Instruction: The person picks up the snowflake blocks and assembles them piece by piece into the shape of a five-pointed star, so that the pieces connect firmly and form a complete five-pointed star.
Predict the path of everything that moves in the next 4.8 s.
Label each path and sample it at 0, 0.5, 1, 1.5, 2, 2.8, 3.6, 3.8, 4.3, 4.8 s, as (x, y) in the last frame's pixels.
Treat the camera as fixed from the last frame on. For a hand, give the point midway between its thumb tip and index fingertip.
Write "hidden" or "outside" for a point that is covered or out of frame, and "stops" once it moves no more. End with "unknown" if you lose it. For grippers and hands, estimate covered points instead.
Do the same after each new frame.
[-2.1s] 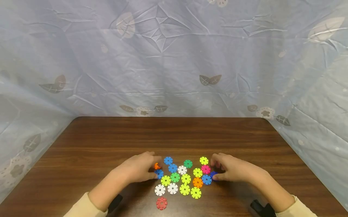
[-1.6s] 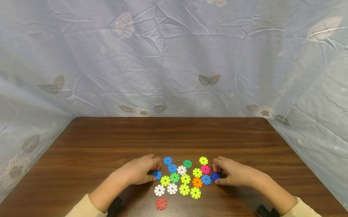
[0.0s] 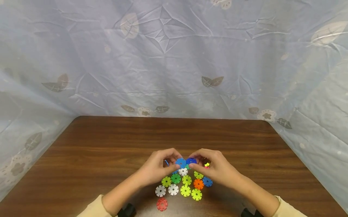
blue snowflake block: (181, 163) (182, 162) (183, 161) (177, 157) (179, 155) (184, 158) (184, 158) (183, 159) (183, 155) (184, 152)
dark blue snowflake block: (191, 162) (192, 161) (191, 160) (184, 154) (186, 151) (189, 154) (191, 154) (191, 154) (190, 151) (190, 148)
blue snowflake block: (208, 181) (208, 181) (208, 181) (208, 181) (208, 180) (195, 160) (190, 160) (190, 160) (188, 156) (188, 153)
left hand: (180, 163) (182, 161) (183, 160) (177, 155) (179, 155) (184, 158) (185, 159) (184, 158) (185, 155) (185, 152)
right hand: (188, 163) (188, 163) (188, 162) (204, 176) (206, 181) (193, 161) (192, 162) (191, 162) (190, 158) (191, 154)

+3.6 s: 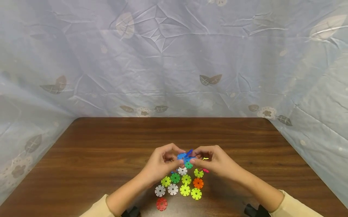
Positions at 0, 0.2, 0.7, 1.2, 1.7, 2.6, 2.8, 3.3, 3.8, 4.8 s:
blue snowflake block: (182, 157) (181, 158) (181, 154) (182, 152) (168, 139) (165, 141) (165, 142) (165, 142) (165, 142) hidden
dark blue snowflake block: (189, 153) (189, 153) (188, 150) (189, 147) (172, 135) (168, 137) stops
blue snowflake block: (189, 159) (188, 159) (186, 155) (187, 152) (174, 139) (170, 140) stops
blue snowflake block: (168, 161) (168, 161) (168, 161) (168, 161) (168, 161) (168, 161) (168, 161) (169, 161) (169, 159) (184, 151)
yellow snowflake block: (206, 159) (206, 159) (206, 159) (206, 159) (206, 159) (206, 159) (208, 162) (208, 163) (207, 164) (196, 154)
left hand: (183, 158) (183, 158) (183, 155) (183, 151) (169, 140) (165, 144) (165, 141) (168, 162) (168, 159) (184, 151)
right hand: (190, 161) (189, 161) (189, 157) (189, 153) (204, 156) (203, 160) (205, 161) (205, 162) (203, 162) (195, 150)

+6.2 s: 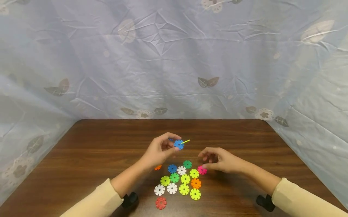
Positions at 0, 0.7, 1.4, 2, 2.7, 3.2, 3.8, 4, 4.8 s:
pink snowflake block: (202, 170) (202, 169) (192, 151) (190, 151) (189, 145) stops
orange snowflake block: (196, 183) (196, 183) (196, 183) (196, 183) (196, 183) (196, 183) (198, 184) (198, 183) (196, 169)
left hand: (180, 144) (179, 146) (182, 150) (184, 151) (186, 145) (184, 146) (183, 149) (182, 149) (172, 167)
right hand: (200, 161) (200, 169) (190, 152) (190, 153) (191, 146) (194, 181) (196, 184) (197, 182) (195, 170)

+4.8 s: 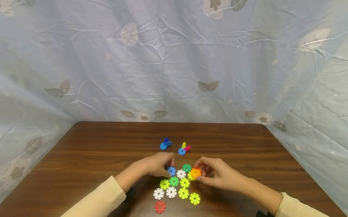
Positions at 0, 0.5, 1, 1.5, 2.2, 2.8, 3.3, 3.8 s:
blue snowflake block: (171, 171) (179, 164) (182, 162) (183, 161) (183, 162) (182, 162) (181, 159) (182, 152)
orange snowflake block: (196, 173) (193, 166) (192, 163) (191, 161) (191, 162) (190, 162) (191, 157) (189, 152)
left hand: (171, 171) (179, 163) (182, 161) (184, 161) (184, 163) (183, 163) (183, 160) (184, 153)
right hand: (195, 174) (193, 166) (191, 164) (190, 163) (189, 164) (189, 164) (188, 159) (189, 153)

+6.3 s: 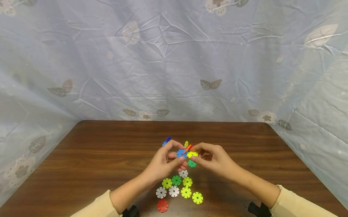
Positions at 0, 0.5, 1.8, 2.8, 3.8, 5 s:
blue snowflake block: (182, 154) (182, 155) (198, 147) (200, 155) stops
orange snowflake block: (188, 149) (189, 151) (201, 142) (203, 148) stops
yellow snowflake block: (192, 155) (190, 157) (204, 147) (205, 152) stops
orange snowflake block: hidden hidden hidden hidden (158, 168) (181, 160)
yellow snowflake block: (197, 198) (197, 198) (197, 198) (200, 192) (194, 170) (190, 163)
left hand: (184, 153) (185, 155) (199, 148) (198, 153) (159, 168) (183, 159)
right hand: (190, 156) (189, 158) (199, 183) (197, 192) (191, 170) (188, 164)

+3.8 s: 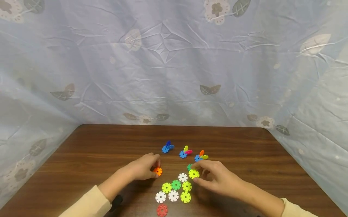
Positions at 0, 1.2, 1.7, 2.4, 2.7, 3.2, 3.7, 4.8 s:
orange snowflake block: (158, 172) (181, 163) (182, 163) (180, 161) (173, 154) (172, 152) (173, 155) (179, 161)
yellow snowflake block: (194, 174) (190, 167) (189, 165) (186, 160) (179, 150) (178, 148) (180, 150) (186, 157)
yellow snowflake block: (185, 197) (185, 197) (185, 197) (185, 197) (185, 197) (185, 198) (187, 178) (187, 162)
left hand: (159, 172) (183, 163) (184, 163) (182, 161) (175, 155) (175, 153) (176, 156) (182, 162)
right hand: (191, 174) (188, 168) (188, 166) (189, 161) (186, 185) (183, 198) (187, 179) (187, 163)

